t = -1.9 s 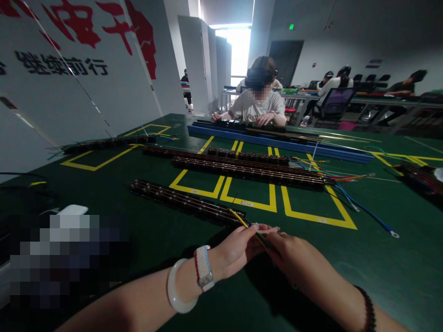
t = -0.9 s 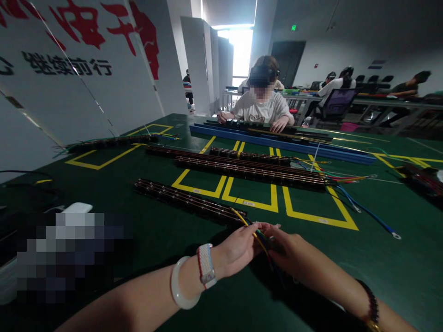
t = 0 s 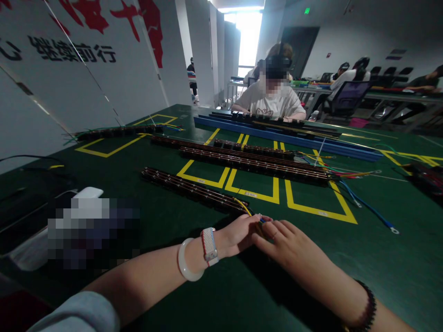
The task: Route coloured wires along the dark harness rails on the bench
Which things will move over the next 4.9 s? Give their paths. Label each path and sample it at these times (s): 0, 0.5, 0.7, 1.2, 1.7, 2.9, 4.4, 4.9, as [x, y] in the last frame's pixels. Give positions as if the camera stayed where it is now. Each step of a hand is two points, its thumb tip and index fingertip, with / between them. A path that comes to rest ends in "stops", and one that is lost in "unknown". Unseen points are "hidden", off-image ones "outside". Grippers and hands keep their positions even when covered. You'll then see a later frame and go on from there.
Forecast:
short dark harness rail with copper strips and yellow and blue leads: [194, 190] [194, 189] [193, 190] [192, 189] [192, 189] [191, 188] [186, 183] [184, 182]
left hand: [262, 216]/[271, 222] [257, 206]/[264, 225] [261, 212]/[264, 225] [263, 213]/[263, 224] [259, 212]/[265, 224] [261, 212]/[264, 226] [266, 212]/[271, 224] unknown
right hand: [271, 242]/[256, 236] [277, 223]/[267, 218] [282, 205]/[280, 201] [275, 202]/[274, 200] [281, 229]/[274, 225] [276, 204]/[269, 200] [291, 240]/[289, 235] [218, 199]/[216, 198]

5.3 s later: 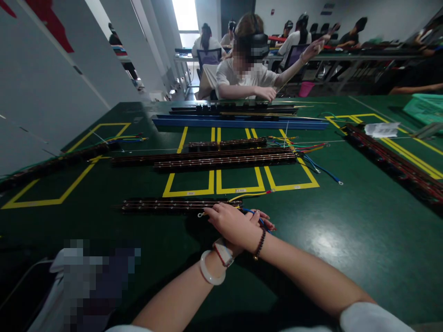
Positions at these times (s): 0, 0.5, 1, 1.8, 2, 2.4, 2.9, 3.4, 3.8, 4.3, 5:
short dark harness rail with copper strips and yellow and blue leads: [179, 206] [181, 207] [183, 206] [182, 207] [182, 207] [183, 207] [182, 206] [227, 170] [234, 168] [239, 146] [237, 150]
dark harness rail with red, blue and green wires and black module: [400, 167] [400, 167] [400, 167] [400, 167] [400, 167] [400, 167] [400, 167] [400, 167] [400, 167] [400, 167] [418, 181]
left hand: [261, 213]/[268, 218] [260, 209]/[269, 215] [275, 223]/[278, 237] [287, 286]/[272, 281] [289, 285]/[274, 278] [288, 274]/[273, 270] [282, 255]/[268, 259] [276, 239]/[266, 251] stops
right hand: [212, 217]/[204, 214] [270, 234]/[270, 228] [277, 217]/[274, 216] [265, 240]/[252, 229] [265, 239]/[254, 230] [263, 209]/[258, 193] [234, 213]/[235, 199] [271, 175]/[272, 164] [285, 166]/[284, 155] [278, 148]/[279, 138] [398, 181]/[412, 180]

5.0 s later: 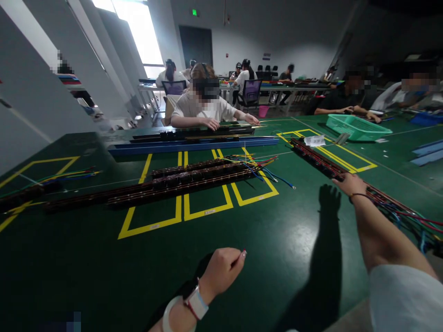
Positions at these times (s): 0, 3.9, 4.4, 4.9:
dark harness rail with red, blue and green wires and black module: [339, 178] [99, 261] [111, 261] [128, 252]
right hand: [331, 179]/[340, 177] [118, 258]/[134, 236] [209, 218]/[217, 218] [209, 230]/[210, 222]

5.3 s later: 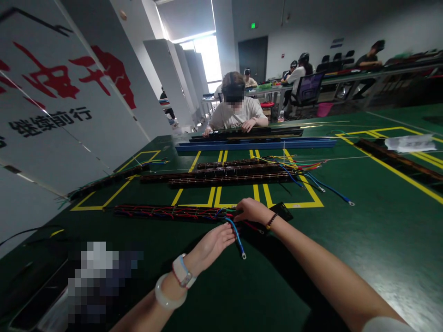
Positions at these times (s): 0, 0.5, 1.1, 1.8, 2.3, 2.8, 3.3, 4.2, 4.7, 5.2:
left hand: [229, 224]/[236, 224] [238, 219]/[243, 219] [234, 219]/[238, 220] [239, 223]/[243, 225] [238, 222]/[244, 228] [237, 224]/[241, 234] [237, 221]/[243, 230] [240, 226]/[246, 232] [244, 226]/[253, 234] [245, 229]/[251, 233]

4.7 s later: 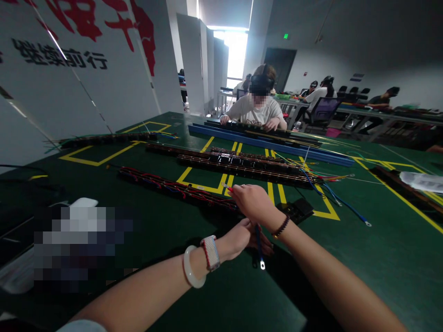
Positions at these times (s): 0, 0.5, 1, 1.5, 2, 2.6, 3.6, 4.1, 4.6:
left hand: [259, 220]/[266, 230] [260, 224]/[265, 229] [259, 222]/[260, 230] [255, 232]/[247, 244] [252, 225]/[264, 233] [252, 213]/[265, 220] [259, 220]/[268, 226] [258, 212]/[273, 222] [260, 213]/[268, 218]
right hand: [231, 193]/[237, 197] [248, 206]/[248, 199] [266, 212]/[259, 205] [266, 211]/[259, 203] [270, 206]/[258, 195] [268, 222]/[262, 219] [265, 221]/[261, 213] [265, 219]/[267, 221] [262, 224]/[261, 227]

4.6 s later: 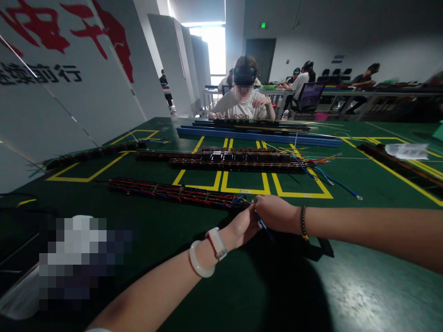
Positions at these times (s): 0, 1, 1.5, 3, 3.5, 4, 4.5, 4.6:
left hand: [257, 202]/[264, 207] [258, 205]/[267, 210] [255, 206]/[262, 215] [258, 210]/[263, 218] [257, 210]/[263, 217] [257, 211]/[259, 216] [254, 216]/[249, 230] [253, 217]/[245, 230]
right hand: [260, 213]/[260, 216] [273, 207]/[279, 207] [266, 185]/[267, 187] [252, 193]/[247, 192] [238, 196]/[233, 193] [259, 203]/[253, 194] [265, 201]/[256, 195] [264, 201]/[256, 195]

